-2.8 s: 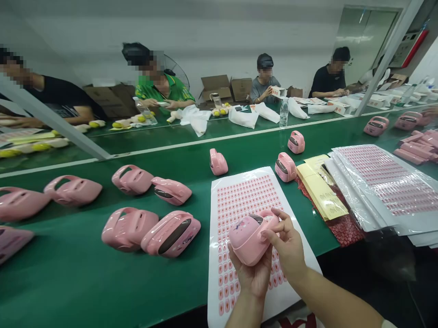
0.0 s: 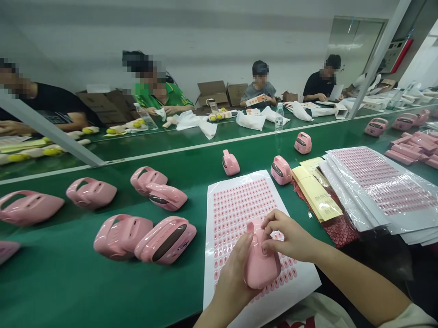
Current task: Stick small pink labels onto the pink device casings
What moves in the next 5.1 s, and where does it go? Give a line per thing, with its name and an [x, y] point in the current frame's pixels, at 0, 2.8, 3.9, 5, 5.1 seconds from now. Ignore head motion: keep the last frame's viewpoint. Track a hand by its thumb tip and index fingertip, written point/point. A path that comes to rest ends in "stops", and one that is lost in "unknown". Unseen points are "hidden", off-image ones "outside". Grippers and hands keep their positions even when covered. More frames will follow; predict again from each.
pink device casing with handle: [261, 259] [240, 252] [249, 239] [253, 240] [249, 241]
left hand: [261, 279]/[248, 237] [219, 267]/[236, 240] [230, 238]/[247, 224] [240, 241]/[253, 226] [236, 241]/[248, 227]
right hand: [261, 248]/[263, 250] [254, 229]/[253, 228] [287, 228]/[290, 233] [277, 227]/[278, 214] [280, 238]/[278, 229]

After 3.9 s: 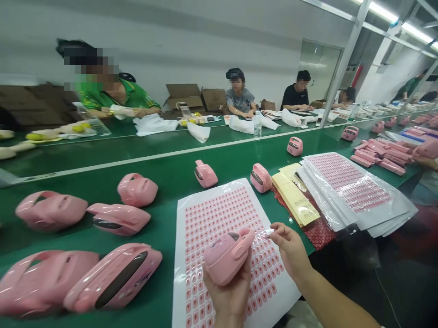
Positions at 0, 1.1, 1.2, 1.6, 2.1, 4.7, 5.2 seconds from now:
pink device casing with handle: [228, 256] [232, 257] [228, 259] [214, 264] [233, 275] hidden hidden
left hand: [205, 259]/[225, 240] [217, 261]/[232, 241] [213, 261]/[227, 243] [201, 266]/[214, 246] [233, 303]/[211, 257] unknown
right hand: [268, 238]/[271, 243] [258, 238]/[259, 224] [262, 250]/[259, 240] [276, 287]/[273, 286] [275, 251]/[278, 253] [305, 199]/[306, 201] [305, 197]/[305, 200]

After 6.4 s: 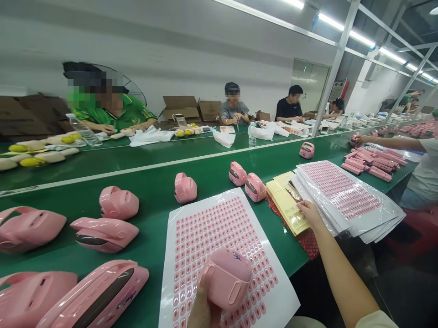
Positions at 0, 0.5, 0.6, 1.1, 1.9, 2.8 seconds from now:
pink device casing with handle: [228, 278] [232, 266] [233, 267] [228, 266] [242, 258] [274, 159]
right hand: [295, 204]/[297, 209] [240, 263]/[244, 264] [238, 263]/[243, 264] [240, 267]/[238, 272] [251, 243]/[248, 236] [272, 157]/[281, 149]

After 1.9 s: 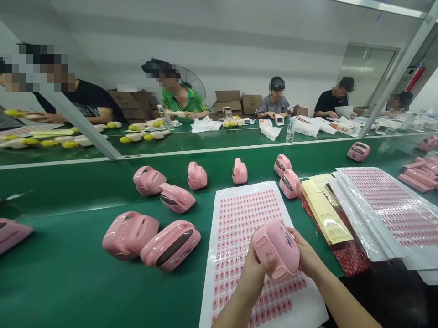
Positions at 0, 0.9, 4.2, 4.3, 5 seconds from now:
pink device casing with handle: [275, 250] [313, 158] [341, 158] stops
stack of plastic-wrapped label sheets: [387, 208] [387, 208] [387, 204] [396, 207] [401, 195]
left hand: [276, 256]/[267, 226] [274, 226]/[276, 229] unknown
right hand: [283, 238]/[280, 230] [311, 156]/[322, 148] [435, 233]/outside [384, 224]/[419, 213] [389, 219]/[418, 200]

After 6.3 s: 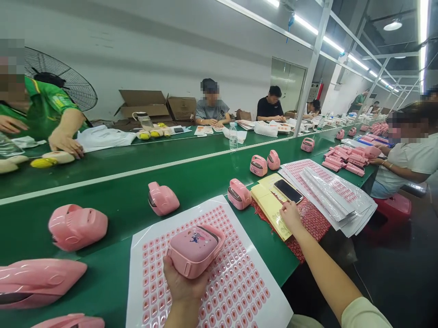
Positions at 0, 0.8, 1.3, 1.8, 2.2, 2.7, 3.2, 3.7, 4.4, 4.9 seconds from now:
pink device casing with handle: [195, 250] [226, 261] [224, 260] [228, 260] [223, 266] [200, 278] [202, 283] [201, 281] [216, 276] [217, 278]
left hand: [168, 250]/[185, 237] [214, 251]/[208, 242] [213, 250]/[209, 243] [215, 253]/[206, 245] [204, 258]/[209, 247] [172, 288]/[185, 265] [174, 290]/[183, 268] [171, 292]/[188, 266] [197, 283]/[211, 256] [199, 287]/[224, 252]
right hand: [282, 211]/[282, 212] [232, 252]/[235, 256] [234, 257]/[232, 263] [233, 255]/[235, 233] [240, 258]/[242, 230] [262, 321]/[249, 307] [277, 209]/[278, 212] outside/[250, 320] [228, 270]/[233, 276] [231, 278]/[229, 284]

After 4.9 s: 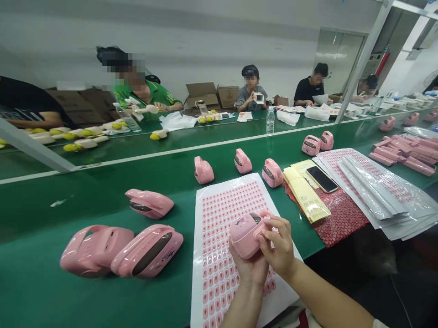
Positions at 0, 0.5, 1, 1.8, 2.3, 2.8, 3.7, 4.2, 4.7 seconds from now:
pink device casing with handle: [250, 233] [251, 240] [244, 238] [266, 263] [266, 264] [253, 261] [238, 250] [235, 245] [232, 245]
left hand: [238, 236]/[256, 218] [240, 238]/[248, 223] [230, 239]/[240, 226] [268, 290]/[256, 243] [271, 292]/[254, 245] [248, 286]/[247, 237] [225, 248]/[239, 232] [218, 244]/[231, 230] [209, 248]/[229, 230]
right hand: [262, 236]/[260, 240] [278, 243]/[276, 230] [277, 276]/[277, 282] [268, 254]/[271, 258] [269, 260]/[267, 254] [275, 223]/[272, 218] [254, 252]/[248, 248] [250, 247]/[252, 246] [243, 244]/[257, 237]

